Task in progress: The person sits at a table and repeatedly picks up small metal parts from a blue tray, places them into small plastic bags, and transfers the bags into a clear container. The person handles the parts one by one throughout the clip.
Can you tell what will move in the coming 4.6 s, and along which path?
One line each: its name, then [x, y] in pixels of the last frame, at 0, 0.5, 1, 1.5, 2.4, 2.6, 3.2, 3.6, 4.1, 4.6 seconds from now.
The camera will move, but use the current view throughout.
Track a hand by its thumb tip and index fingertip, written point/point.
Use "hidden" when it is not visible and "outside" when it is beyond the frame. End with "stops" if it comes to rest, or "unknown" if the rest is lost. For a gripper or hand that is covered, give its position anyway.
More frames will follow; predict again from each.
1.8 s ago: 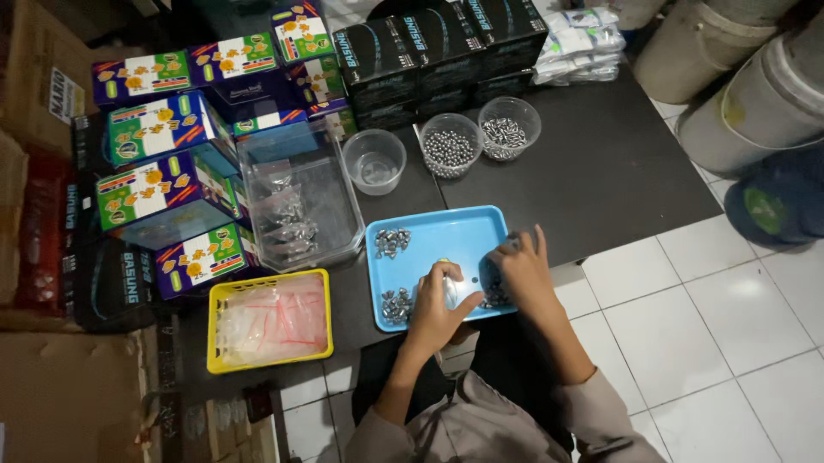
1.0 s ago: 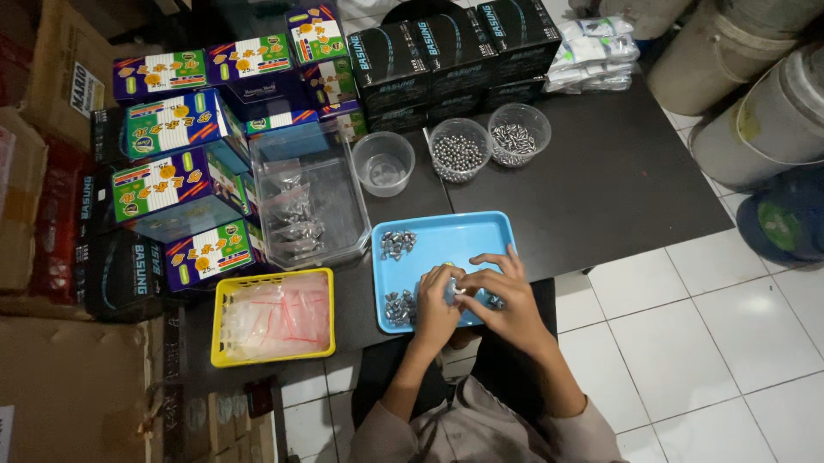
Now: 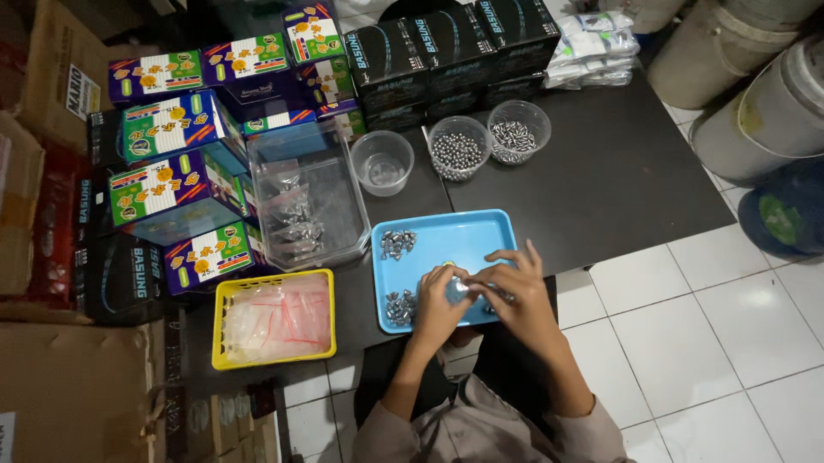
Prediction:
right hand: [468, 287]/[470, 285] [502, 291]/[500, 279] [494, 296]/[490, 285] [486, 296]/[487, 282] [506, 280]/[504, 277] [498, 287]/[499, 276] [511, 267]/[509, 261] [507, 296]/[501, 282] [477, 288]/[478, 284] [498, 297]/[496, 293]

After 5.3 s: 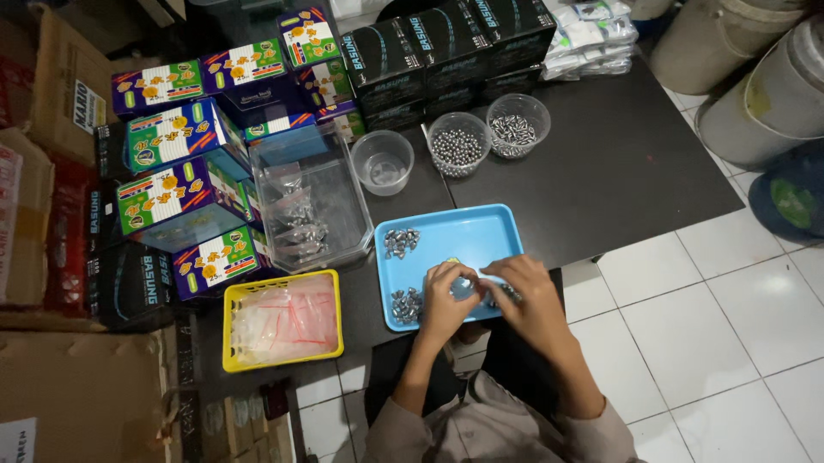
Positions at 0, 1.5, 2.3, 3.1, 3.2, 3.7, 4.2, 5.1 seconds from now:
right hand: [487, 282]/[483, 281] [500, 299]/[493, 290] [492, 273]/[493, 270] [498, 302]/[490, 297] [494, 302]/[488, 294] [470, 284]/[469, 273] [499, 308]/[497, 294] [487, 273]/[487, 271]

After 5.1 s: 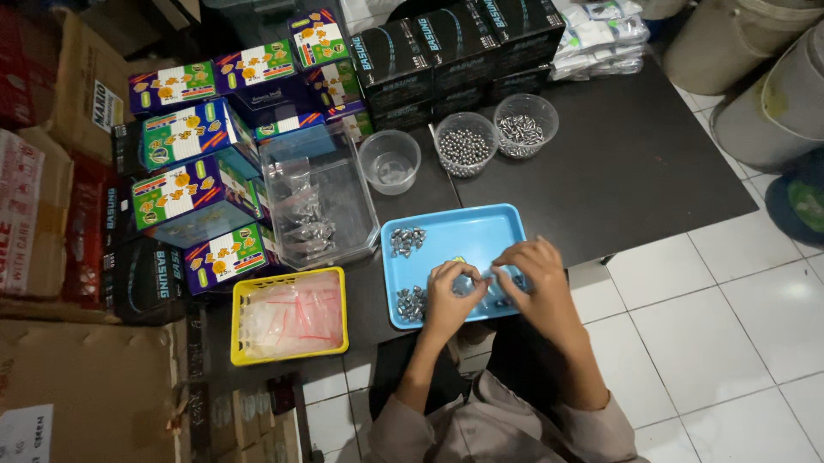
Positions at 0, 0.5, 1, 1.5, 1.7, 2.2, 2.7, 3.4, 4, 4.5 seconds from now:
right hand: [493, 271]/[493, 268] [495, 305]/[500, 300] [477, 281]/[482, 278] [520, 307]/[510, 295] [515, 307]/[505, 297] [494, 281]/[496, 277] [522, 290]/[516, 278] [513, 288]/[505, 280] [521, 278]/[517, 264] [520, 287]/[508, 277]

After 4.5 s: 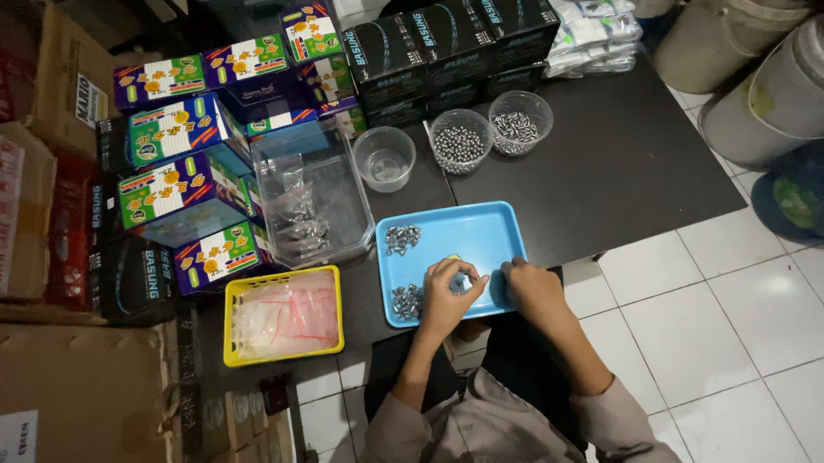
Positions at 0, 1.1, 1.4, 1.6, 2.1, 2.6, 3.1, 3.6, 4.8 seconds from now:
right hand: [519, 284]/[507, 275] [500, 283]/[498, 269] [514, 285]/[497, 271] [520, 284]/[502, 270] [510, 279]/[491, 271] [513, 285]/[497, 274] [493, 270]/[494, 266] [534, 301]/[517, 281] [506, 301]/[503, 290]

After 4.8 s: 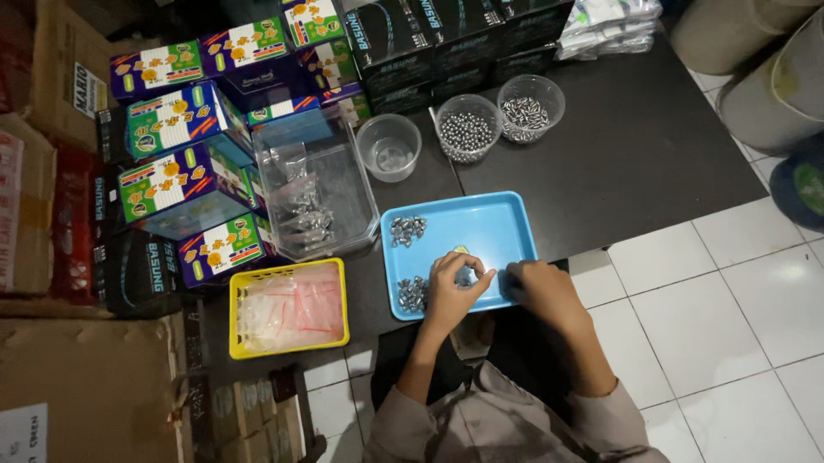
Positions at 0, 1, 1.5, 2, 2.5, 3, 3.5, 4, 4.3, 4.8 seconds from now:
small clear zip bag: [466, 277] [467, 276] [465, 276] [466, 276] [464, 277] [465, 276] [467, 280] [463, 284] [464, 288] [474, 293]
left hand: [492, 272]/[481, 275] [493, 272]/[481, 275] [492, 271]/[481, 275] [489, 277]/[480, 276] [491, 268]/[480, 274] [487, 275]/[476, 259] [497, 275]/[484, 263] [482, 290]/[468, 249] [478, 294]/[467, 251] [467, 287]/[468, 271]
right hand: [514, 293]/[511, 282] [503, 291]/[504, 280] [493, 284]/[499, 277] [502, 276]/[497, 270] [503, 267]/[497, 249] [477, 262]/[476, 256] [534, 295]/[520, 285] [509, 289]/[504, 280] [473, 284]/[468, 276] [477, 282]/[468, 265]

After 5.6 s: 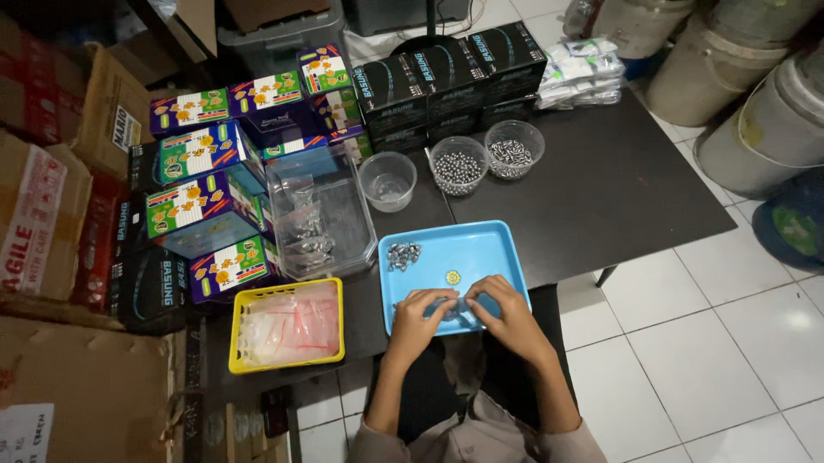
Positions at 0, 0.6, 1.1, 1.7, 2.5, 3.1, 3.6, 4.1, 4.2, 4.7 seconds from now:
small clear zip bag: [461, 313] [458, 313] [453, 311] [450, 307] [340, 237] [307, 231] [297, 250] [304, 253] [309, 254] [301, 247]
left hand: [453, 302]/[457, 299] [456, 303]/[458, 301] [448, 302]/[447, 306] [436, 299]/[443, 301] [291, 265]/[289, 259] [304, 259]/[304, 254] [280, 250]/[281, 247] [284, 249]/[292, 245] [284, 248]/[294, 241] [287, 243]/[293, 237]
right hand: [467, 303]/[468, 302] [461, 305]/[464, 302] [462, 298]/[463, 303] [465, 294]/[464, 296] [349, 219]/[342, 219] [310, 216]/[307, 217] [306, 244]/[301, 247] [317, 264]/[323, 264] [329, 262]/[332, 262] [311, 255]/[312, 263]

